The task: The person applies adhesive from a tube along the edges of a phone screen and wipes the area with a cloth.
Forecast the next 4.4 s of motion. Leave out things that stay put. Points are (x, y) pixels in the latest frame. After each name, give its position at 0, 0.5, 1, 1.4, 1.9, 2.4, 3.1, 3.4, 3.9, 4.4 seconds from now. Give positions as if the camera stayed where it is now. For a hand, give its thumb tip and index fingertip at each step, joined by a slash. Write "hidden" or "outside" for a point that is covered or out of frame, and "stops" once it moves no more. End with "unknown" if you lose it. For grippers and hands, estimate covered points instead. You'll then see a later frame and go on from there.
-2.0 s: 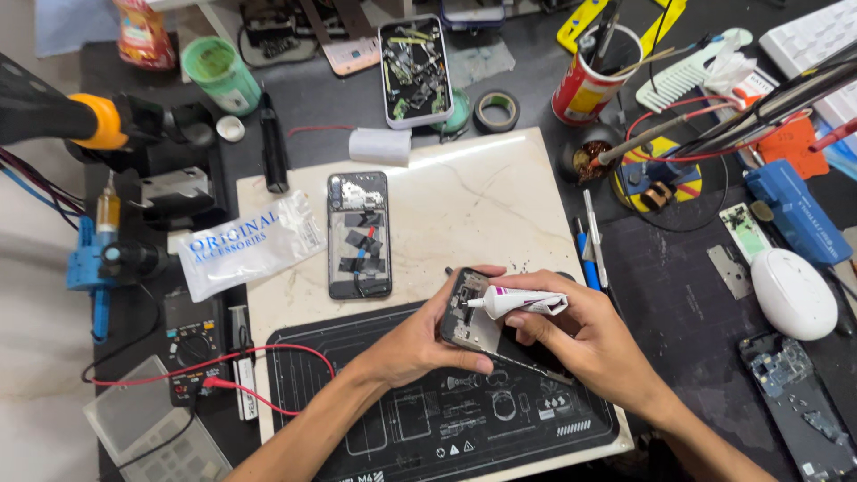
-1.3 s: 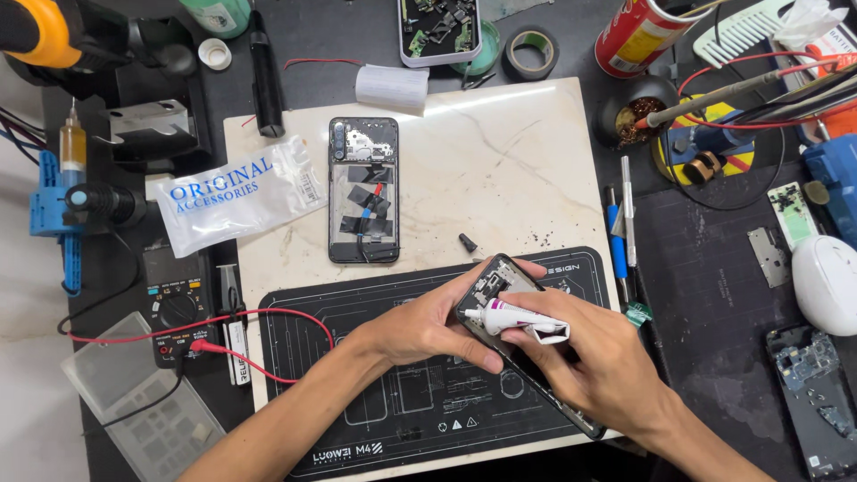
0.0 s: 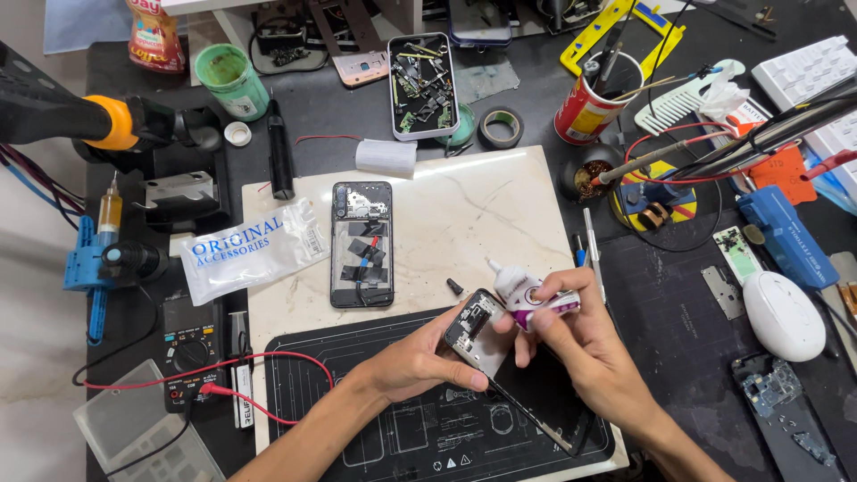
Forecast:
white and purple adhesive tube: (529, 295) (508, 311) (506, 335) (508, 345) (500, 357) stops
left hand: (481, 386)/(507, 314) (480, 383)/(505, 303) (484, 389)/(508, 300) (478, 399)/(512, 310) stops
right hand: (544, 316)/(539, 299) (519, 350)/(498, 333) (504, 364)/(492, 317) (504, 364)/(495, 320) (497, 371)/(491, 333) stops

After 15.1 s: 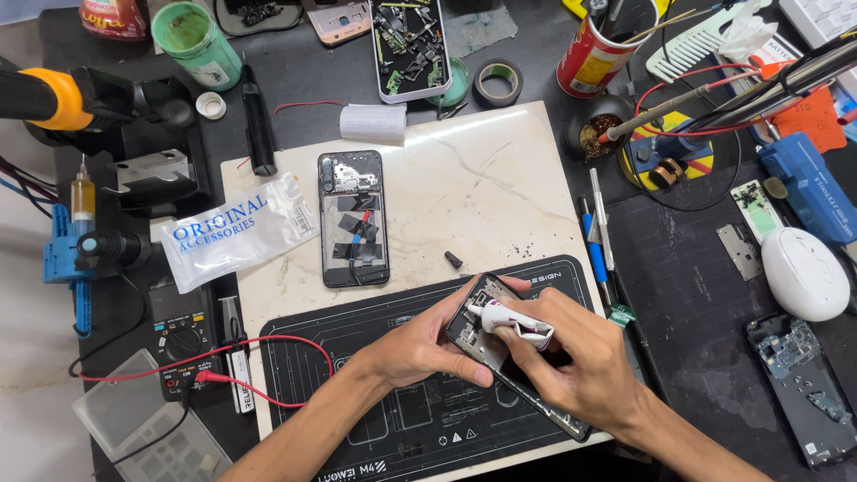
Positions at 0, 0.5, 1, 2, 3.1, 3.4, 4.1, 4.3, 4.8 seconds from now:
black phone frame with exposed metal plate: (525, 359) (524, 338) (535, 322) (612, 346) (572, 328) (532, 306) (535, 324) stops
white and purple adhesive tube: (513, 321) (538, 290) (595, 264) outside (758, 221) (595, 265) (520, 294) (515, 294) (509, 301)
white computer mouse: (805, 274) (805, 274) (805, 274) (842, 275) (708, 275) (696, 270) stops
left hand: (487, 385)/(523, 285) (495, 370)/(510, 266) (507, 367)/(517, 266) (576, 380)/(597, 280) (476, 305)/(547, 251) (447, 243)/(522, 252) (466, 275)/(515, 305) (464, 275)/(520, 305) (467, 277)/(521, 301)
right hand: (504, 335)/(503, 300) (528, 305)/(521, 286) (580, 283)/(593, 256) (784, 271)/outside (714, 247)/(740, 216) (584, 295)/(605, 228) (509, 311)/(512, 281) (505, 312)/(504, 270) (504, 315)/(504, 277)

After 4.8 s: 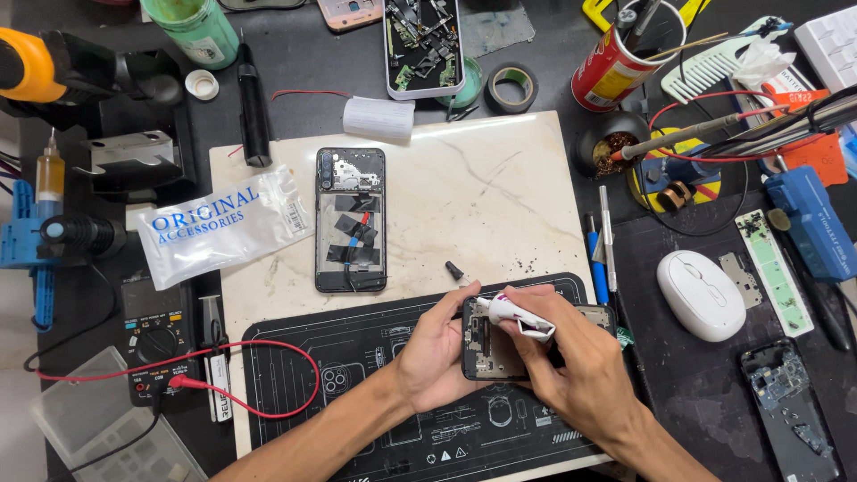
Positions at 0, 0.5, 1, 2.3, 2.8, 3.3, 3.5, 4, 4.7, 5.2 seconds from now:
left hand: (471, 284)/(526, 314) (472, 282)/(529, 320) (478, 281)/(540, 312) (478, 284)/(549, 296) stops

